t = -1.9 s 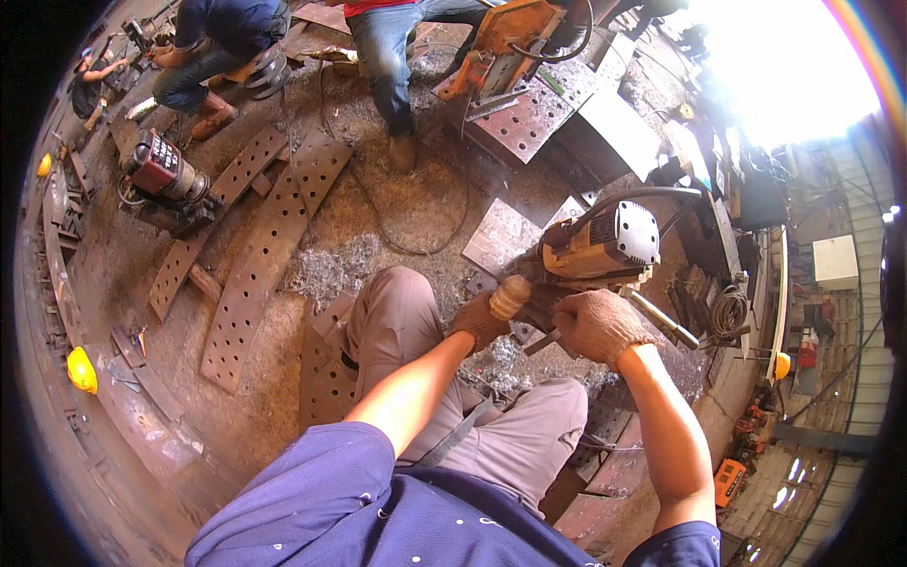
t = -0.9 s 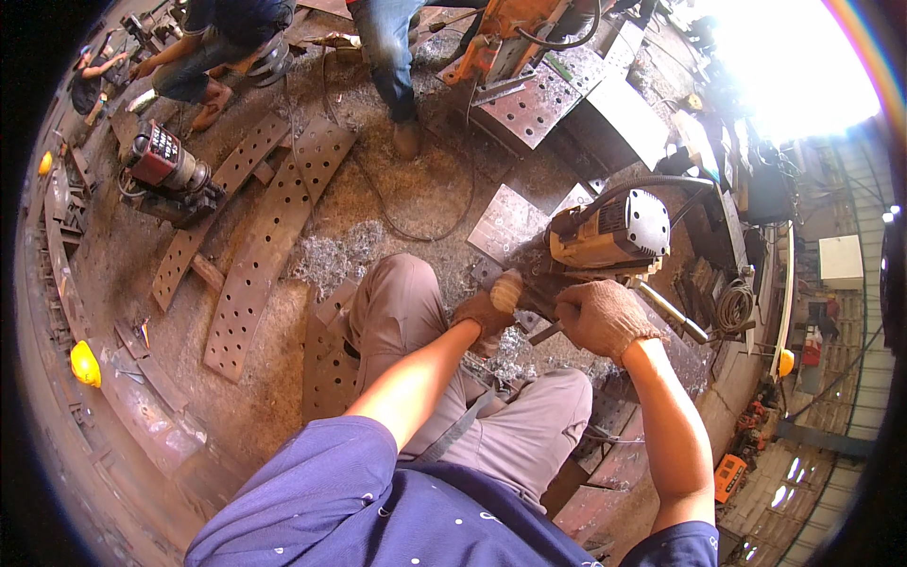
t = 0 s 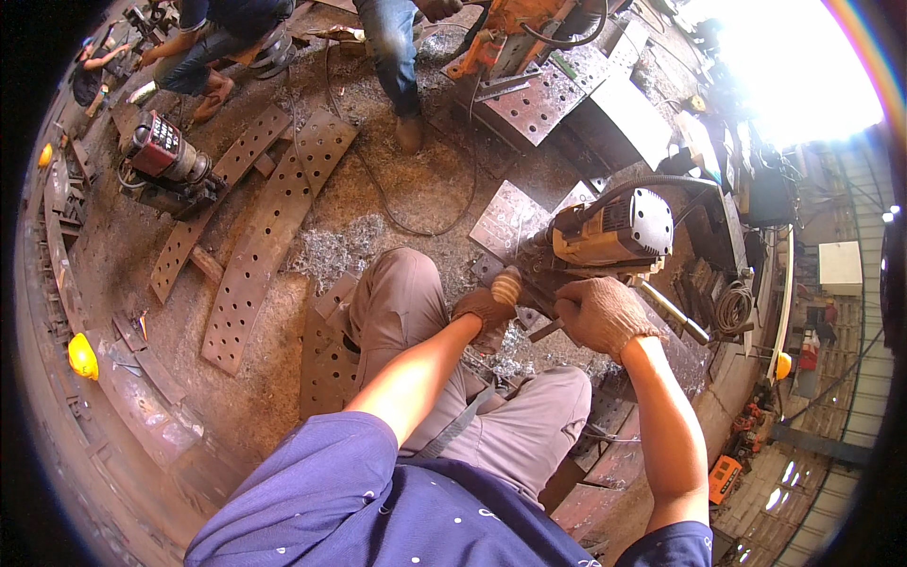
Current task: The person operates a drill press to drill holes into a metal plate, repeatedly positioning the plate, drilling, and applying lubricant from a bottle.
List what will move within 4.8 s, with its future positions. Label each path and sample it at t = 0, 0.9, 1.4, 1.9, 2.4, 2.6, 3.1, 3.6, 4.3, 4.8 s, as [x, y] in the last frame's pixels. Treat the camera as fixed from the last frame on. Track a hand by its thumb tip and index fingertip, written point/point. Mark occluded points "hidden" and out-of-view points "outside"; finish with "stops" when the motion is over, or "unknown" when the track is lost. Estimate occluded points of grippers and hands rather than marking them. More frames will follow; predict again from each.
small ribbed plastic lubricant bottle: [503, 293] [501, 297] [492, 290] [492, 302] [639, 400] [663, 395] [654, 349] stops
flat metal strip with bent tip: [544, 330] [544, 330] [544, 330] [544, 330] [544, 330] [544, 330] [544, 330] [544, 330] [614, 315] [658, 378]
yellow magnetic drill press with three-spoke feed handle: [608, 235] [606, 234] [608, 235] [624, 245] [624, 245] [627, 238] [617, 234] [630, 238] [608, 234] [617, 235]
left hand: [511, 315]/[490, 307] [513, 311]/[490, 308] [510, 309]/[484, 308] [511, 333]/[502, 304] [591, 341]/[604, 293] [603, 305]/[579, 271] [589, 298]/[566, 284] [604, 304]/[585, 290] [580, 303]/[571, 292] [644, 311]/[597, 288]
right hand: [567, 308]/[563, 302] [560, 308]/[561, 299] [556, 302]/[556, 291] [519, 358]/[609, 333] [624, 387]/[660, 389] [661, 376]/[671, 390] [653, 338]/[658, 349] [557, 327]/[558, 332] [577, 317]/[565, 317] [589, 366]/[583, 356]

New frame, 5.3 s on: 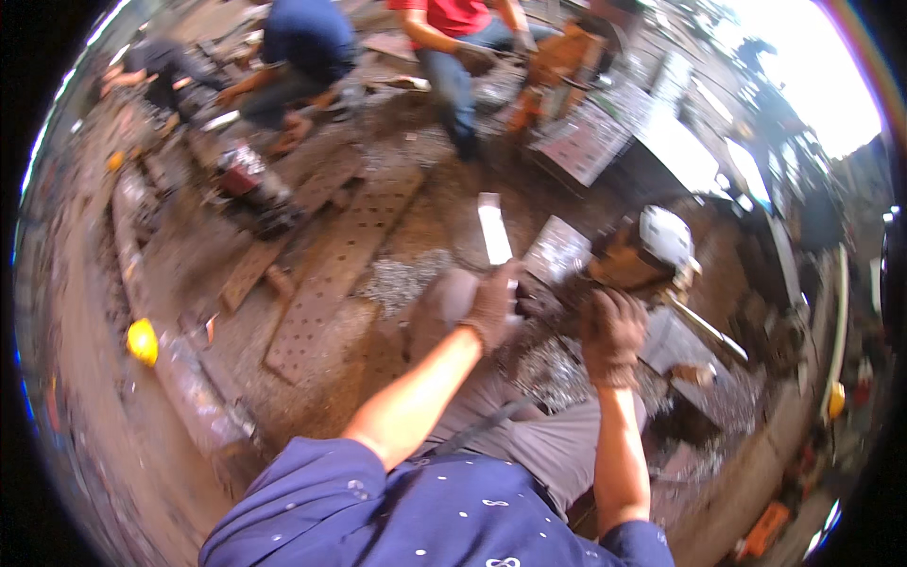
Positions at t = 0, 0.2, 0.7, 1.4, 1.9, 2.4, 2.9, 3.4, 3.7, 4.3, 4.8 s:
flat metal strip with bent tip: [500, 258] [507, 304] [518, 334] [540, 321] [566, 292] [569, 275] [559, 295] [529, 275] [566, 284] [535, 299] [518, 253]
yellow magnetic drill press with three-spoke feed handle: [642, 255] [642, 255] [646, 245] [655, 236] [663, 241] [666, 243] [673, 246] [681, 260] [678, 246] [670, 254] [652, 244]
left hand: [521, 265]/[529, 275] [517, 285]/[522, 291] [525, 320]/[530, 322] [543, 320]/[549, 319] [582, 315]/[556, 294] [578, 298]/[560, 286] [551, 306]/[544, 297] [532, 282]/[526, 285] [559, 299]/[555, 296] [522, 312]/[516, 312] [522, 275]/[521, 258]
right hand: [594, 311]/[600, 293] [675, 316]/[683, 306] [670, 326]/[691, 318] [629, 324]/[654, 308] [632, 321]/[655, 306] [630, 320]/[658, 301] [632, 323]/[643, 314] [635, 323]/[643, 320] [633, 320]/[641, 315] [635, 322]/[646, 314] [644, 329]/[652, 319]

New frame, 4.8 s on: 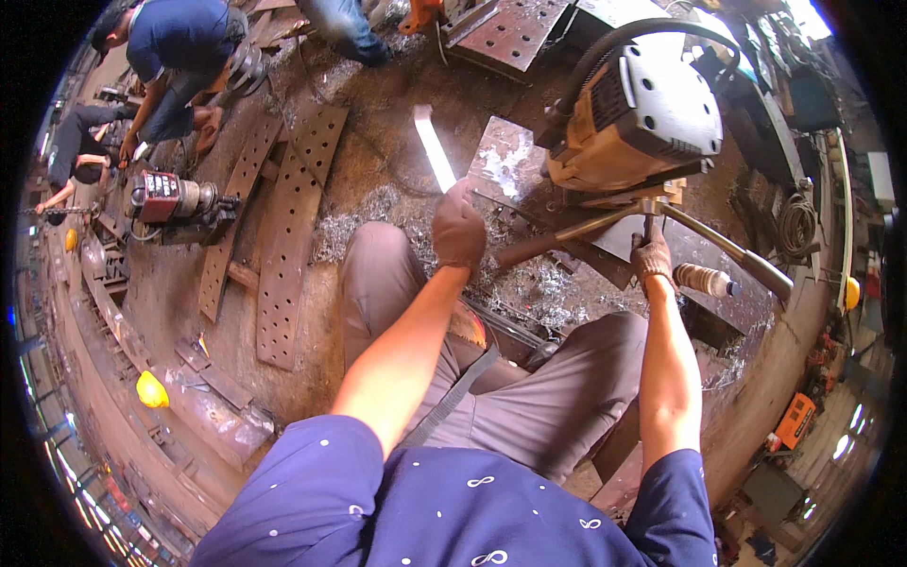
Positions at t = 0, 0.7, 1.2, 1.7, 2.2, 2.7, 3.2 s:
flat metal strip with bent tip: [445, 179] [646, 70] [633, 6] outside [557, 13] stops
yellow magnetic drill press with three-spoke feed handle: [633, 130] [650, 151] [618, 120] [613, 119] [616, 114] [619, 106] [600, 115]
left hand: [463, 202]/[459, 179] [715, 134]/[671, 91] [689, 113]/[643, 12] [670, 106]/[626, 3] [663, 95]/[610, 6] [662, 84]/outside [649, 98]/[608, 12]
right hand: [641, 237]/[649, 222] [706, 246]/[704, 241] [674, 256]/[673, 255] [675, 235]/[674, 235] [683, 220]/[684, 217] [641, 223]/[686, 230] [647, 236]/[653, 223]

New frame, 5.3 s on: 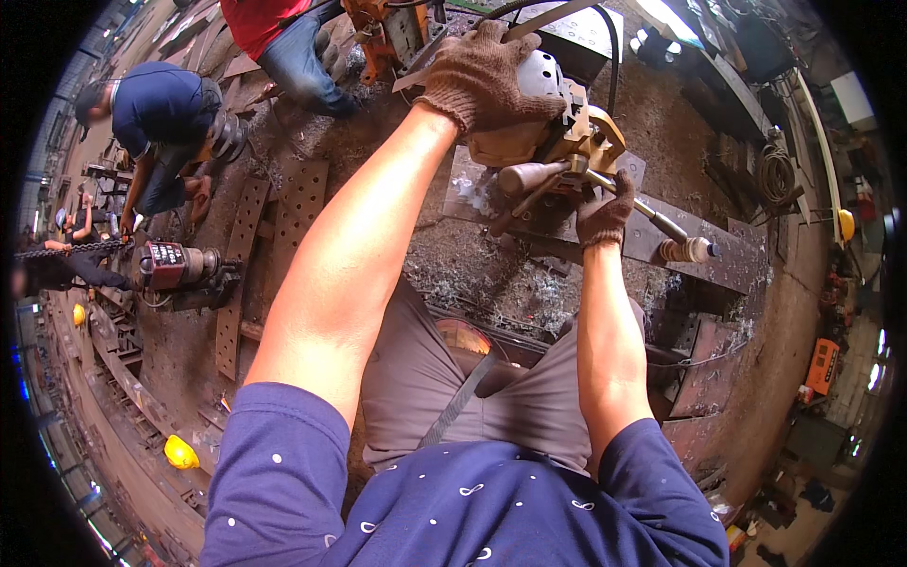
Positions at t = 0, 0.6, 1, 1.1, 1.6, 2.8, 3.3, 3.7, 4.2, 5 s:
yellow magnetic drill press with three-spoke feed handle: [539, 128] [544, 119] [543, 119] [542, 119] [542, 118] [553, 115] [539, 107] stops
right hand: [625, 170]/[609, 161] [628, 166]/[613, 157] [628, 166]/[610, 153] [629, 166]/[610, 154] [625, 166]/[608, 156] [423, 199]/[423, 182] [428, 209]/[430, 195] [433, 208]/[437, 198] [431, 206]/[436, 200] [423, 207]/[426, 200]

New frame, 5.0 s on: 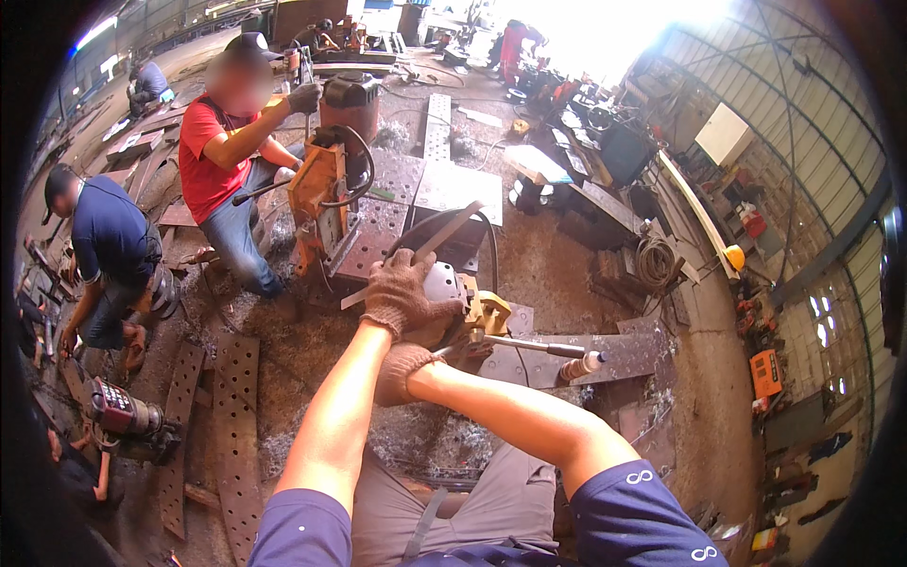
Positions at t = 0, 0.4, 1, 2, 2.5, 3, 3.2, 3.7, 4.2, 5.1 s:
flat metal strip with bent tip: [417, 255] [413, 255] [419, 254] hidden hidden hidden hidden hidden [303, 399] [403, 399]
yellow magnetic drill press with three-spoke feed handle: [449, 305] [445, 304] [450, 306] hidden hidden hidden [464, 341] [440, 327] [426, 286] [396, 309]
right hand: [371, 390]/[370, 384] [370, 389]/[368, 382] [371, 388]/[370, 383] [378, 379]/[380, 372] [379, 380]/[383, 378] [368, 376]/[368, 371] [374, 375]/[373, 368] [540, 336]/[524, 323] [498, 369]/[499, 346] [467, 372]/[478, 346]

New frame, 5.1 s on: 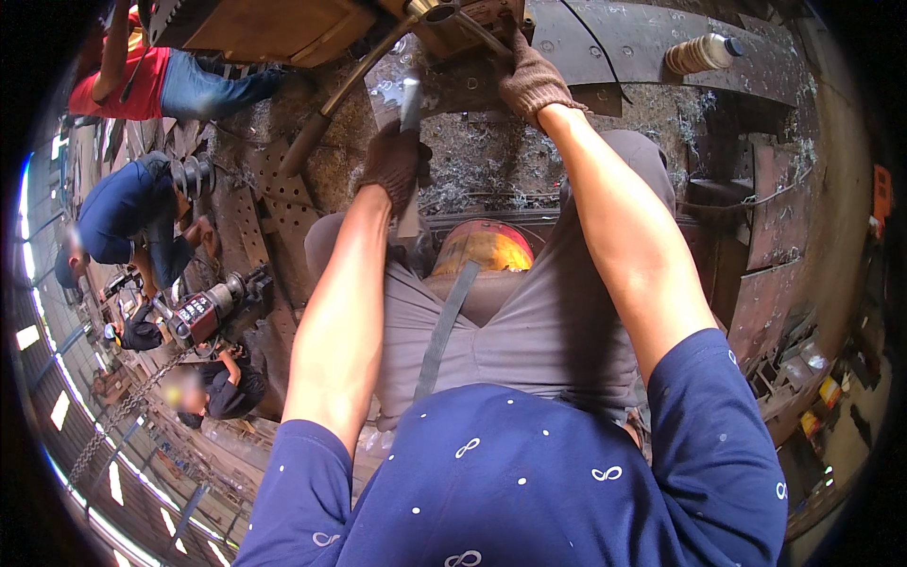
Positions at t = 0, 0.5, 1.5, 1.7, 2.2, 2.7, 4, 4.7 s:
flat metal strip with bent tip: [408, 135] [370, 146] [410, 96] [426, 138] [461, 234] [280, 177] outside [191, 35]
yellow magnetic drill press with three-spoke feed handle: [340, 26] [330, 32] [414, 21] [411, 19] [407, 19] outside outside [347, 12]
left hand: [405, 132]/[411, 132] [412, 135]/[408, 136] [416, 113]/[413, 113] [439, 171]/[440, 170] [437, 182]/[433, 186] [286, 169]/[299, 163] unknown
right hand: [497, 64]/[506, 22] [496, 62]/[507, 19] [493, 68]/[516, 41] [492, 67]/[514, 41] [497, 70]/[518, 46] [516, 68]/[529, 48] outside outside

